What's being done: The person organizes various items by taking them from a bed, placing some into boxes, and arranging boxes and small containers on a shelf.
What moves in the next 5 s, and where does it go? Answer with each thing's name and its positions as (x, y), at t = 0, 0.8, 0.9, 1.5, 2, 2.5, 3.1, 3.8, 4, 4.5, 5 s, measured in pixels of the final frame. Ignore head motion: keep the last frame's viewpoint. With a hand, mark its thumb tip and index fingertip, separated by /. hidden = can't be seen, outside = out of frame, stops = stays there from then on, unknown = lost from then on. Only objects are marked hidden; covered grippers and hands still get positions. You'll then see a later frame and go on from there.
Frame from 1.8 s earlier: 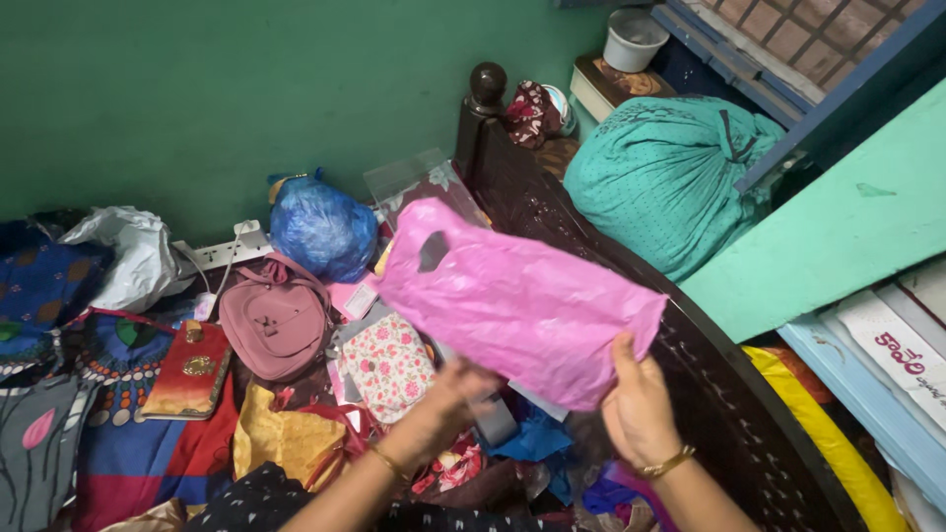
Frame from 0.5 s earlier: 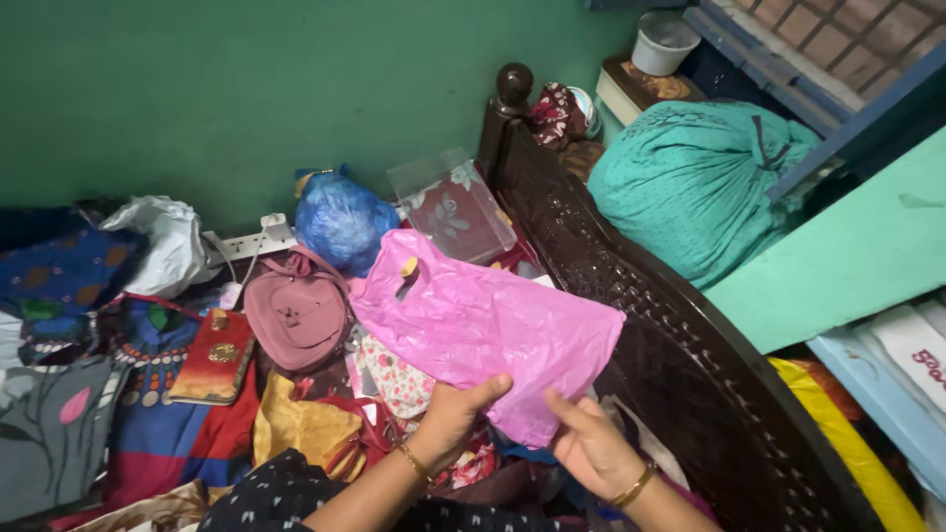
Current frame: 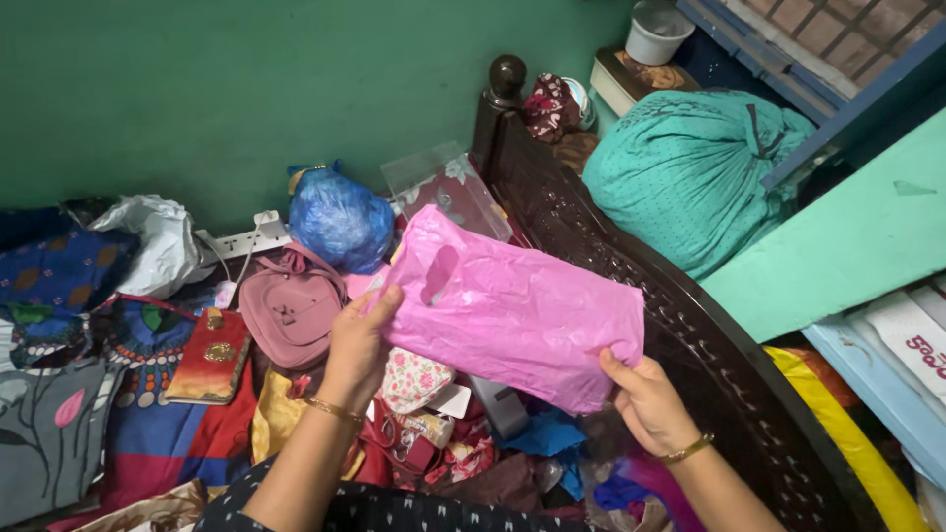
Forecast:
pink plastic bag: (510, 313) (494, 314) (473, 329) (465, 316) (517, 332) (533, 326) (526, 349) (541, 338) (521, 352) (514, 385) (548, 394)
left hand: (392, 293)/(403, 285) (523, 404)/(531, 373) (525, 414)/(531, 369) (518, 431)/(529, 391) (524, 417)/(487, 321) (525, 434)/(529, 377) (522, 412)/(526, 395) (500, 385)/(528, 392) (528, 437)/(530, 385) (512, 424)/(517, 408) (513, 455)/(499, 379)
right hand: (607, 353)/(592, 351) (600, 362)/(585, 344) (593, 373)/(573, 347) (539, 399)/(528, 394) (533, 410)/(525, 379) (541, 405)/(545, 359) (542, 418)/(532, 389) (545, 413)/(541, 387) (543, 425)/(533, 381) (540, 429)/(533, 382) (601, 373)/(583, 321)

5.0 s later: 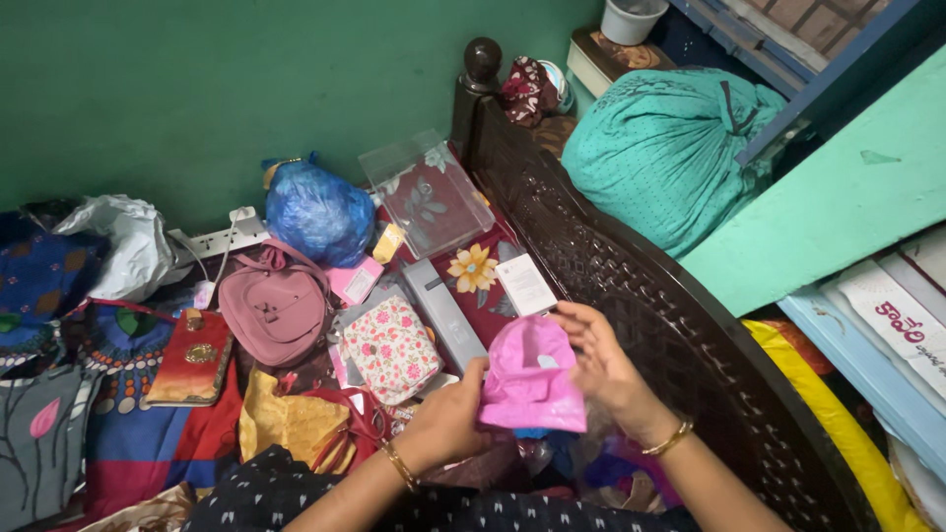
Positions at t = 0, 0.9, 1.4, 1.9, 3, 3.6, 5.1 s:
pink plastic bag: (532, 378) (540, 386) (540, 396) (508, 380) (516, 383) (518, 412) (577, 412)
left hand: (500, 441)/(483, 366) (472, 401)/(492, 369) (476, 402)/(491, 380) (507, 425)/(513, 367) (487, 384)/(502, 367) (496, 404)/(515, 384) (543, 385)/(557, 368)
right hand: (583, 356)/(564, 304) (548, 387)/(563, 372) (565, 367)/(574, 342) (520, 408)/(500, 374) (517, 418)/(517, 388) (535, 412)/(518, 377) (612, 463)/(602, 437)

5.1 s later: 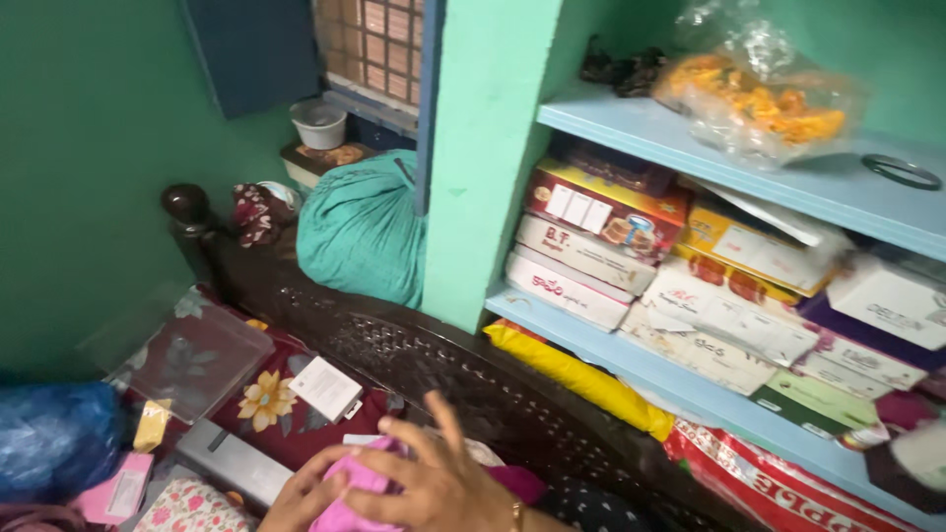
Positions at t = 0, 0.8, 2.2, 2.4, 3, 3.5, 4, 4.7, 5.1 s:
pink plastic bag: (359, 488) (695, 315) (904, 404) outside (928, 332) (910, 343) (932, 340) (931, 334) outside
left hand: (339, 477)/(355, 452) (610, 281)/(630, 231) (628, 237)/(615, 228) (623, 247)/(614, 227) (624, 265)/(623, 202) (760, 373)/(816, 332) (785, 380)/(830, 337) (778, 362)/(824, 321) (745, 374)/(789, 330)
right hand: (369, 521)/(349, 504) (670, 344)/(711, 328) (876, 422)/outside outside (888, 342)/(925, 335) (883, 359)/(908, 353) (903, 358)/(914, 356) (923, 336)/(940, 330) (898, 386)/outside

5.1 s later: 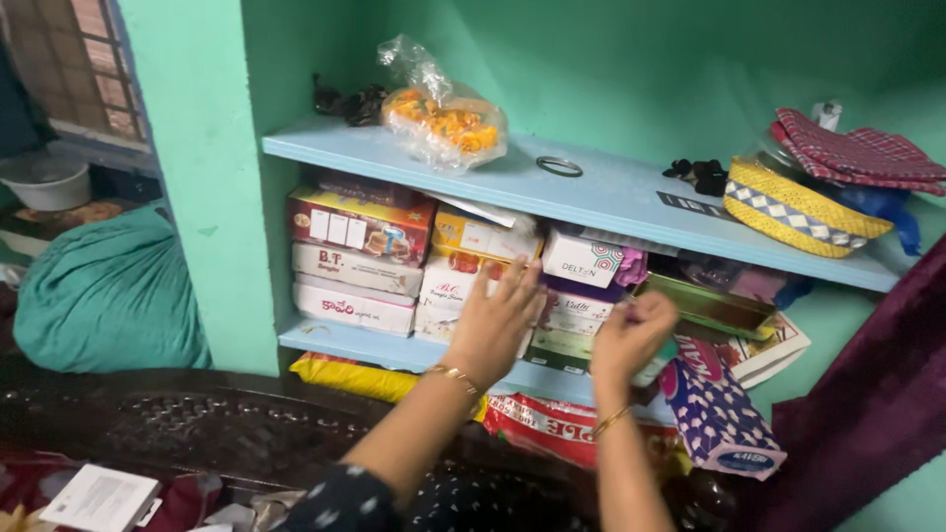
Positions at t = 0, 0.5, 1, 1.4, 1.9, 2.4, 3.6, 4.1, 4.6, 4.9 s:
folded white paper: hidden outside outside outside outside outside outside outside outside (159, 504)
left hand: (519, 328)/(539, 285) (162, 470)/(161, 425) outside outside outside outside outside outside outside outside
right hand: (621, 307)/(646, 300) (288, 447)/(291, 404) outside/(179, 515) outside/(219, 526) outside outside outside outside outside (209, 493)/(226, 476)

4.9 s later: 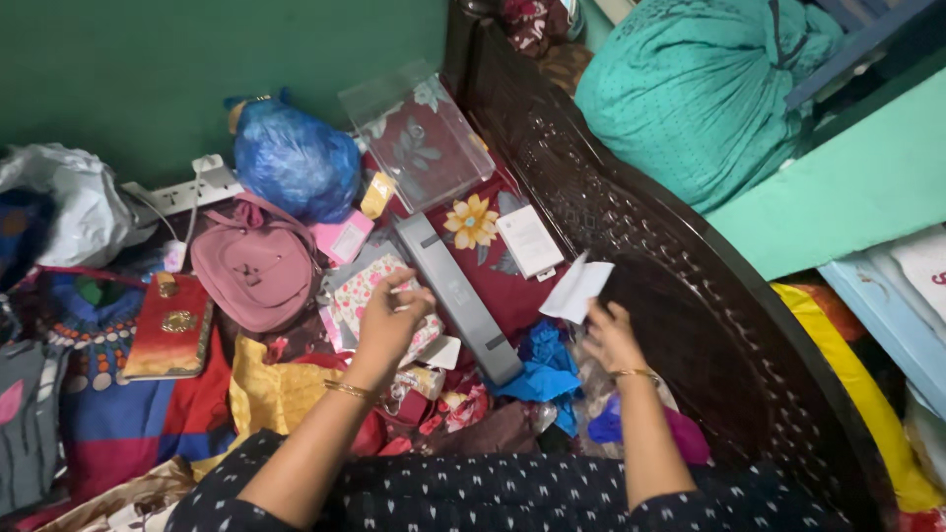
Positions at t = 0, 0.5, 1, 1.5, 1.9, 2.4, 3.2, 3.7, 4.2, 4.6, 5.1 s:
bright blue cloth: (544, 369) (536, 362) (582, 303) (600, 361) stops
small clear packet with teal label: (541, 417) (541, 417) (541, 417) (541, 353) (493, 312) (493, 318) (492, 328) (501, 327) (482, 333) (488, 342) (499, 335)
left hand: (428, 303)/(415, 276) (425, 307)/(407, 275) (422, 303)/(402, 276) (419, 299)/(402, 276) (466, 316)/(458, 296) (466, 315)/(471, 315) (469, 317)/(478, 312) (483, 340)/(494, 314) (493, 355)/(478, 299) (500, 367)/(497, 316) (490, 346)/(480, 319)
right hand: (590, 301)/(595, 292) (542, 355)/(537, 341) (542, 361)/(568, 308) (534, 373)/(542, 345) (486, 340)/(493, 288) (524, 304)/(521, 298) (522, 318)/(518, 297) (521, 338)/(514, 333) (497, 361)/(509, 315) (511, 355)/(520, 337) (503, 366)/(510, 316)

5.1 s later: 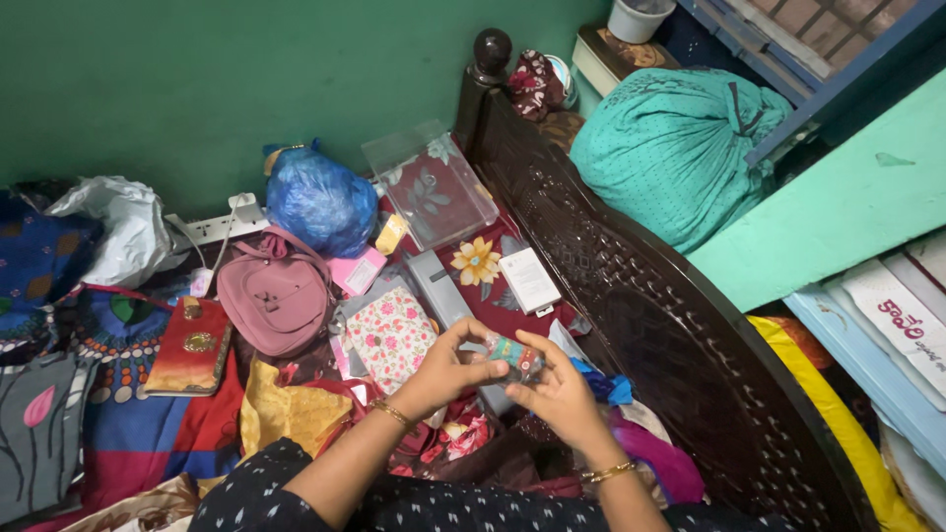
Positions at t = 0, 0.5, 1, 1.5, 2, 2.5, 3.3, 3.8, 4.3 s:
small clear packet with teal label: (511, 355) (512, 361) (658, 351) outside outside outside hidden hidden hidden
left hand: (501, 367)/(491, 345) (501, 360)/(492, 352) (479, 387)/(480, 341) (602, 395)/(610, 367) outside outside outside (750, 373)/(843, 306) (485, 361)/(481, 286)
right hand: (513, 386)/(519, 341) (516, 385)/(518, 357) (656, 382)/(661, 335) outside outside outside outside (817, 436)/(847, 406) (616, 479)/(614, 397)

